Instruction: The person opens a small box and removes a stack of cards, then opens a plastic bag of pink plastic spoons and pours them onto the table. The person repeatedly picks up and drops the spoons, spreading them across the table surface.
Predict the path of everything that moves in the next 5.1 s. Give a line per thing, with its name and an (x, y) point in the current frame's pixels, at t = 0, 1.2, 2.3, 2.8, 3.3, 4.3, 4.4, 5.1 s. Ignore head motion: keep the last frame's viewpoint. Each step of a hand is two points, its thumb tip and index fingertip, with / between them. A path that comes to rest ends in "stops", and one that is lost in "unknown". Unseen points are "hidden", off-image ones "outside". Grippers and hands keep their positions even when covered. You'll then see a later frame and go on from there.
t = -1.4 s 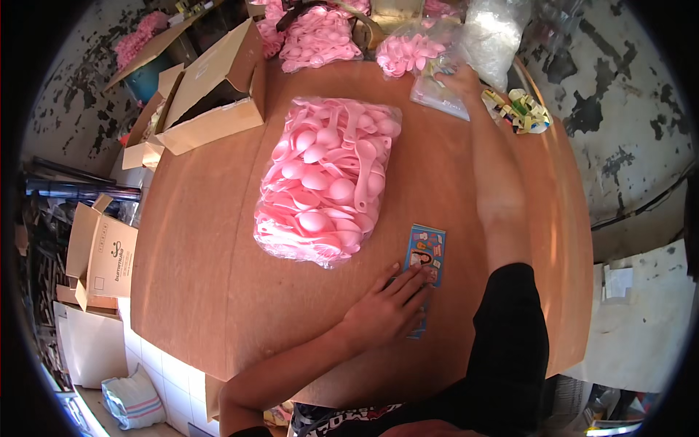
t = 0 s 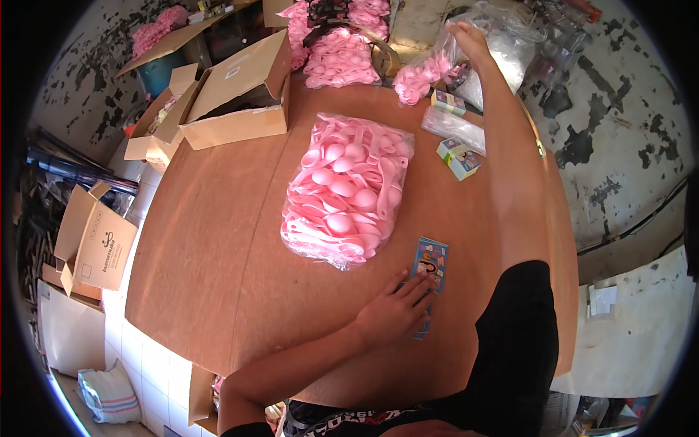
thick stack of picture cards: (459, 158) (441, 150) (378, 345) (319, 387) (345, 394) (338, 371) (322, 361) (335, 371)
small clear bag of pink pieces: (426, 74) (405, 92) stops
left hand: (425, 318)/(431, 293) (424, 316)/(430, 289) (345, 354)/(310, 304) (313, 371)/(297, 335) (359, 386)/(347, 356) (334, 348)/(330, 319) (308, 339)/(308, 310) (331, 365)/(315, 331)
right hand: (443, 28)/(449, 33) (430, 148)/(431, 127) (373, 360)/(396, 308) (372, 417)/(364, 394) (372, 415)/(373, 398) (400, 396)/(403, 394) (425, 408)/(427, 402) (377, 386)/(374, 347)

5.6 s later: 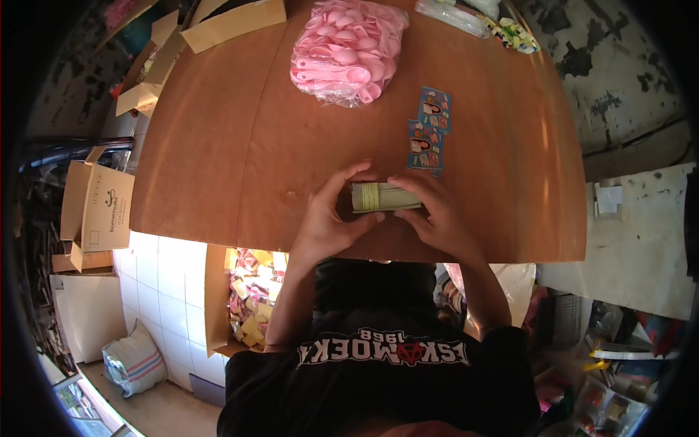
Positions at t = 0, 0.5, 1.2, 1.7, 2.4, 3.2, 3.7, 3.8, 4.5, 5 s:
thick stack of picture cards: (386, 197) (388, 193) (386, 189) (385, 189) (356, 140) stops
loose blue picture cards: (428, 130) (428, 130) (428, 130) (428, 130) (428, 130) (425, 160) (416, 176) stops
left hand: (379, 218)/(366, 159) (377, 213)/(355, 160) (369, 211)/(361, 169) (366, 206)/(355, 167) (341, 140)/(339, 115) (420, 232)/(419, 197) (413, 245)/(416, 209) stops
right hand: (400, 213)/(397, 171) (401, 211)/(415, 160) (405, 203)/(421, 159) (404, 203)/(414, 166) (370, 136)/(380, 120) (419, 148)/(419, 119) (415, 176)/(419, 141) (415, 176)/(420, 146) (407, 170)/(413, 156) (404, 161)/(412, 146)

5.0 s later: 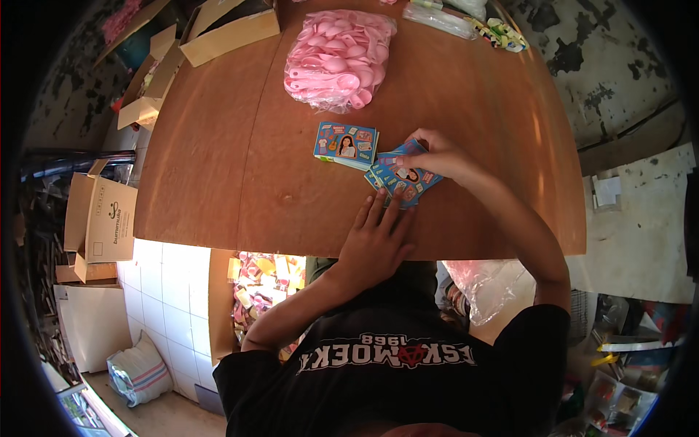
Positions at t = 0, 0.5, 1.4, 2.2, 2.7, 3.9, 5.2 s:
loose blue picture cards: (403, 174) (397, 178) (388, 178) (395, 189) (411, 184) (480, 199) (385, 165)
left hand: (410, 246)/(410, 210) (409, 253)/(411, 222) (409, 253)/(411, 218) (398, 222)/(378, 175) (395, 194)/(364, 157) (408, 199)/(428, 178) (357, 156)/(358, 129)
right hand: (396, 163)/(403, 148) (413, 187)/(411, 161) (405, 177)/(409, 154) (412, 200)/(400, 153) (435, 186)/(414, 179) (453, 205)/(448, 177) (397, 160)/(392, 143)

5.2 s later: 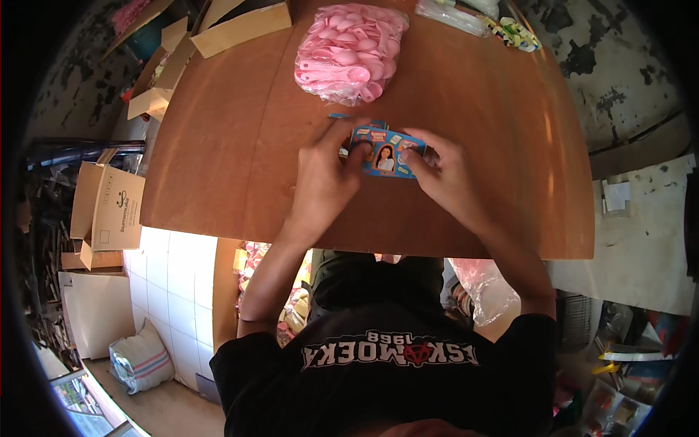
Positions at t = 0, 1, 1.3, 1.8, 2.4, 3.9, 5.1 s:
thick stack of picture cards: (340, 118) (338, 140) (338, 150) (376, 171) (392, 174) (393, 172) (386, 177)
left hand: (364, 149)/(366, 122) (348, 181)/(349, 156) (358, 191)/(358, 158) (372, 214)/(342, 161) (391, 198)/(372, 154) (376, 182)/(378, 166) (380, 191)/(376, 166)
right hand: (404, 154)/(400, 138) (352, 145)/(365, 132) (357, 160)/(365, 139) (402, 191)/(393, 159) (413, 207)/(438, 152) (398, 197)/(415, 153) (398, 198)/(403, 160)

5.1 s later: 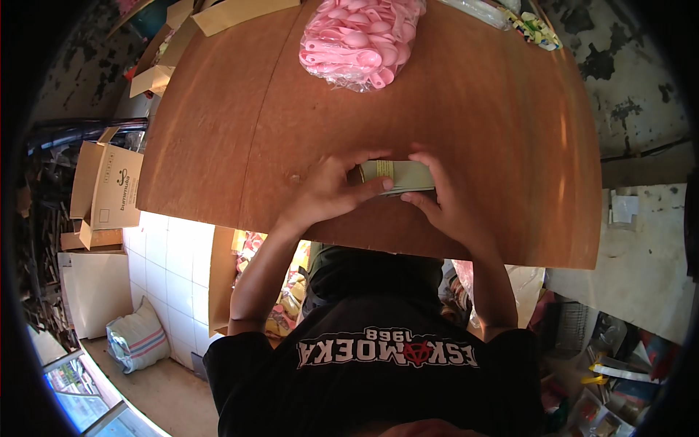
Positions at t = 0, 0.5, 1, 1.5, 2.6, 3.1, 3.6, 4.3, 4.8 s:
thick stack of picture cards: (395, 176) (410, 179) (399, 181) (413, 181) (402, 197) (402, 197) (402, 195) (400, 196) (393, 191)
left hand: (387, 186)/(384, 158) (378, 221)/(384, 118) (412, 194)/(383, 104) (409, 217)/(397, 137) (396, 220)/(386, 151) (394, 213)/(376, 147) (391, 214)/(384, 157) (379, 214)/(377, 170) (378, 206)/(375, 172)
right hand: (406, 194)/(414, 153) (443, 187)/(413, 171) (444, 181)/(405, 170) (425, 205)/(431, 165) (410, 215)/(445, 169) (417, 213)/(446, 173) (426, 209)/(440, 168) (427, 210)/(430, 176) (411, 218)/(421, 162)

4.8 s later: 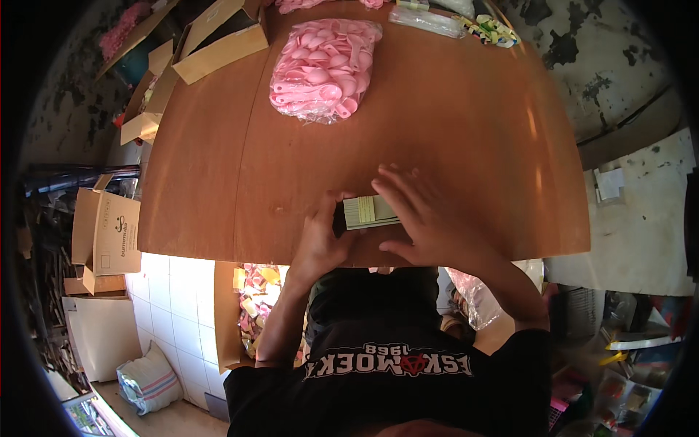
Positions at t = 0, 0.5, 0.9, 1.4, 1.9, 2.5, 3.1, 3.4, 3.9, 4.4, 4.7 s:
thick stack of picture cards: (370, 212) (361, 215) (425, 51) (406, 59) (402, 60) (402, 62) (411, 64) (438, 69) (433, 67) stops
left hand: (358, 228)/(350, 197) (363, 230)/(349, 190) (344, 218)/(313, 174) (341, 218)/(321, 183) (339, 214)/(321, 182) (341, 214)/(324, 182) (338, 215)/(322, 184) (339, 214)/(324, 184) (338, 215)/(324, 184) (312, 129)/(307, 115) (320, 135)/(312, 129)
right hand: (387, 234)/(386, 180) (373, 225)/(372, 199) (422, 41)/(420, 47) (402, 46)/(406, 55) (394, 47)/(403, 48) (388, 58)/(404, 49) (395, 60)/(401, 50) (419, 63)/(435, 47) (365, 54)/(371, 33) (337, 92)/(336, 88) (337, 109)/(337, 102)

